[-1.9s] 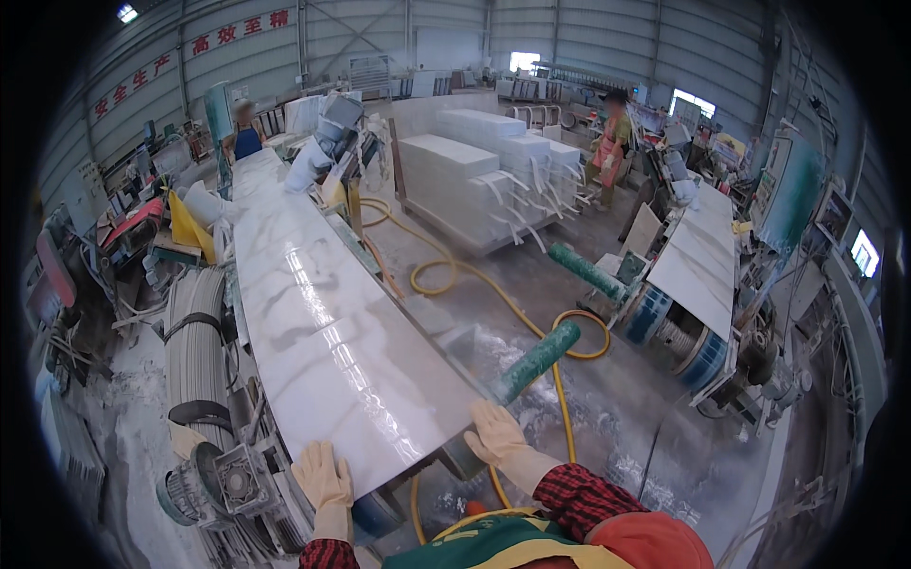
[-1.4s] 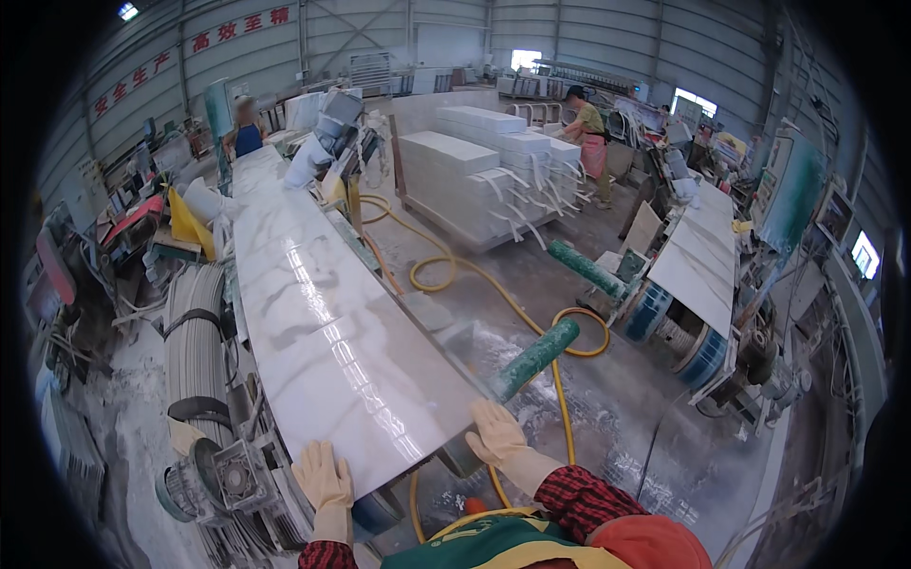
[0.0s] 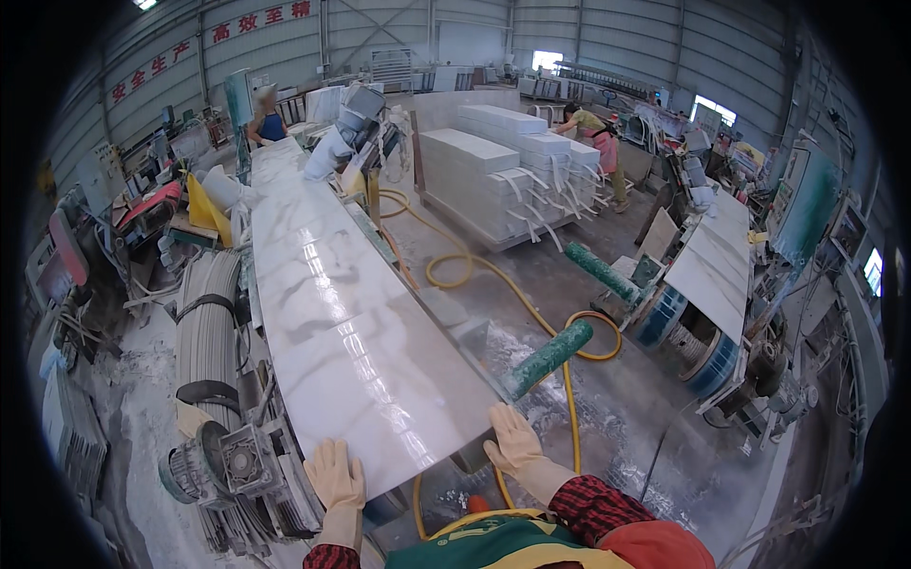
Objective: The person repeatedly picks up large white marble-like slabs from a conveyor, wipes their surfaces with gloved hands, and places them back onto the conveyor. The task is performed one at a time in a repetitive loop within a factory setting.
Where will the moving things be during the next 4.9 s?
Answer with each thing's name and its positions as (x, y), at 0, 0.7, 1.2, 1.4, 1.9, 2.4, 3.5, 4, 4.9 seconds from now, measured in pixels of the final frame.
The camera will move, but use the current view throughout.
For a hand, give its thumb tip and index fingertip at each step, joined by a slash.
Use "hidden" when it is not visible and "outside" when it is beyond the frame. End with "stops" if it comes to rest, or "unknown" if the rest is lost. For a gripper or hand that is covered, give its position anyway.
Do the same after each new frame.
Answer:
white marble slab with a grey-beige band: (387, 387) (377, 400) (388, 416) (389, 416) (398, 426) (404, 425) (412, 437) stops
left hand: (358, 463)/(340, 443) (359, 471)/(344, 452) (377, 516)/(364, 496) (375, 513)/(364, 494) (381, 533)/(369, 510) (354, 482)/(325, 457) (320, 428)/(299, 410) (361, 504)/(335, 483) (350, 509)/(341, 485)
right hand: (489, 444)/(495, 411) (495, 448)/(500, 420) (454, 445)/(445, 453) (453, 446)/(443, 450) (479, 470)/(473, 482) (488, 481)/(481, 491) (489, 489)/(482, 493) (486, 486)/(481, 491) (485, 493)/(476, 503)

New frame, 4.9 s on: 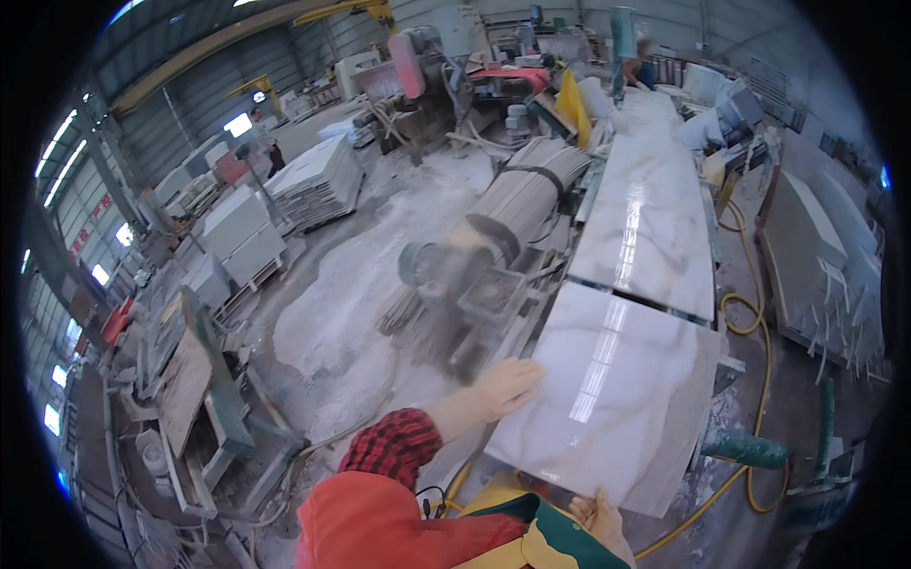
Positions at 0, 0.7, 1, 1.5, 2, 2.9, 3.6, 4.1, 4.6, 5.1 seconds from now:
white marble slab with a grey-beige band: (612, 395) (616, 414) (633, 395) (793, 457) (772, 549) (790, 556) hidden hidden hidden hidden
left hand: (528, 394)/(544, 374) (620, 311)/(604, 307) (639, 293)/(613, 281) (764, 352)/(752, 356) (797, 469)/(779, 467) (819, 486)/(802, 488) (826, 486)/(812, 490) stops
right hand: (603, 489)/(588, 489) (581, 489)/(566, 485) (579, 489)/(571, 486) (769, 554)/(772, 543) unknown

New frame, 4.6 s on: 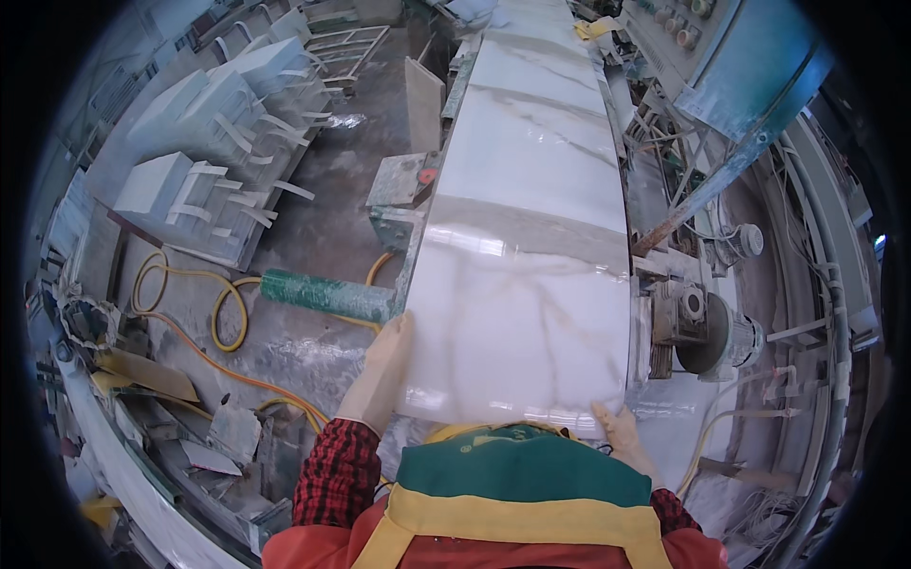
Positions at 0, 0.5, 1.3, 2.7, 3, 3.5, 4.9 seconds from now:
white marble slab with a grey-beige band: (518, 310) (522, 296) (532, 296) (554, 312) (549, 310) (545, 302) (539, 291)
left hand: (406, 314)/(402, 320) (418, 313)/(406, 315) (414, 316)/(405, 319) (391, 360)/(394, 351) (439, 375)/(440, 339) (444, 350)/(465, 321) (296, 521)/(270, 512)
right hand: (595, 404)/(599, 392) (595, 405)/(597, 396) (606, 386)/(604, 398) (486, 377)/(480, 349) (605, 390)/(609, 373) (567, 478)/(568, 478) (536, 495)/(539, 489)

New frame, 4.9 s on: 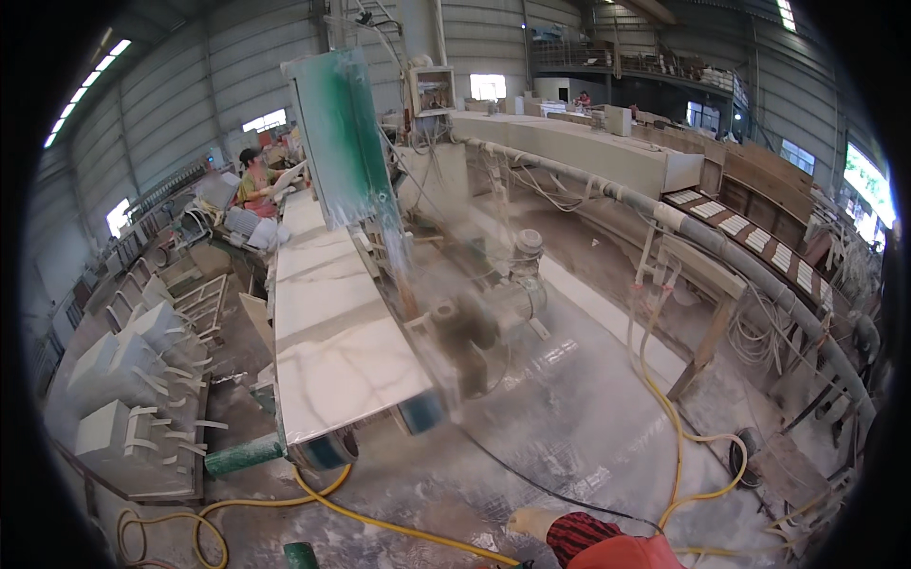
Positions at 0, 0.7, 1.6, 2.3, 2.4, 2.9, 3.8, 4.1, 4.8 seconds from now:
right hand: (507, 528)/(511, 525) outside/(456, 568) outside outside outside outside outside outside outside

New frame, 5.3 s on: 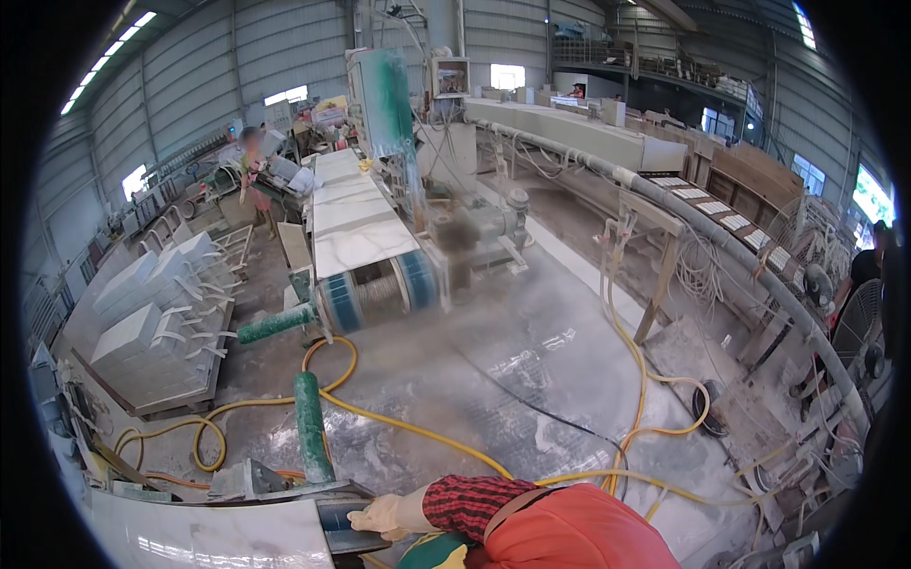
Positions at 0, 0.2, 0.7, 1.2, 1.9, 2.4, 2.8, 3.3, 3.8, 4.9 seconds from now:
white marble slab with dark grey veins: (235, 536) (235, 536) (235, 536) (235, 536) (235, 536) (235, 536) (235, 536) (176, 558) outside outside
right hand: (386, 532)/(354, 525) (371, 534)/(361, 530) (348, 543)/(310, 525) (350, 545)/(317, 530) (341, 537)/(323, 534) (351, 537)/(328, 529) (353, 535)/(335, 526) (350, 516)/(347, 512) (314, 536)/(286, 524) (274, 537)/(250, 518)

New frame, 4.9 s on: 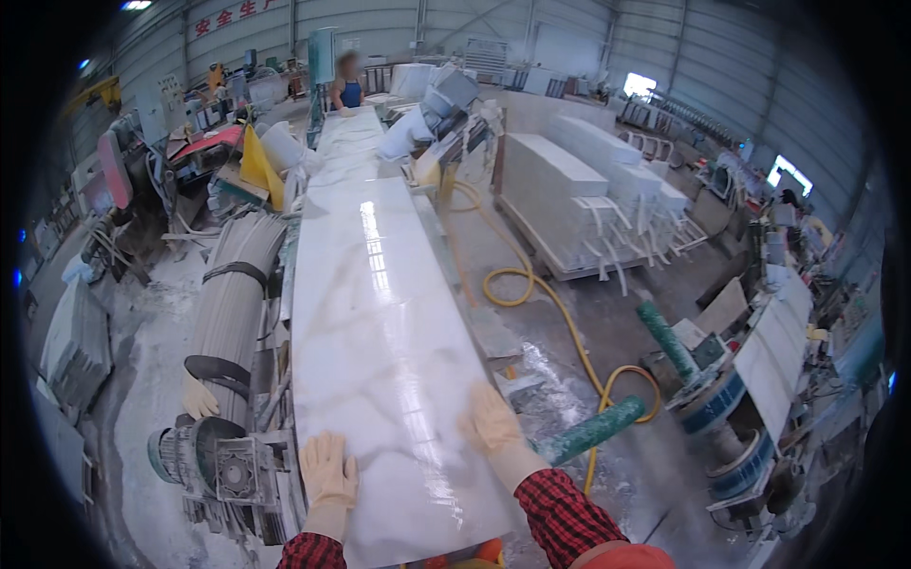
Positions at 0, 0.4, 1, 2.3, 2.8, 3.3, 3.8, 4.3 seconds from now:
white marble slab with dark grey veins: (399, 434) (381, 498) (368, 529) (371, 525) (377, 517) (400, 518) (415, 487) (474, 533)
left hand: (353, 464)/(339, 439) (356, 462)/(342, 439) (361, 461)/(347, 440) (342, 499)/(316, 467) (315, 415)/(296, 390) (337, 526)/(317, 498) outside (380, 393)/(358, 371)
right hand: (463, 417)/(477, 387) (488, 470)/(510, 444) (527, 535)/(545, 509) (495, 537)/(498, 542) (492, 563)/(504, 552) (494, 549)/(494, 550) (486, 551)/(486, 560) (473, 558)/(476, 567)

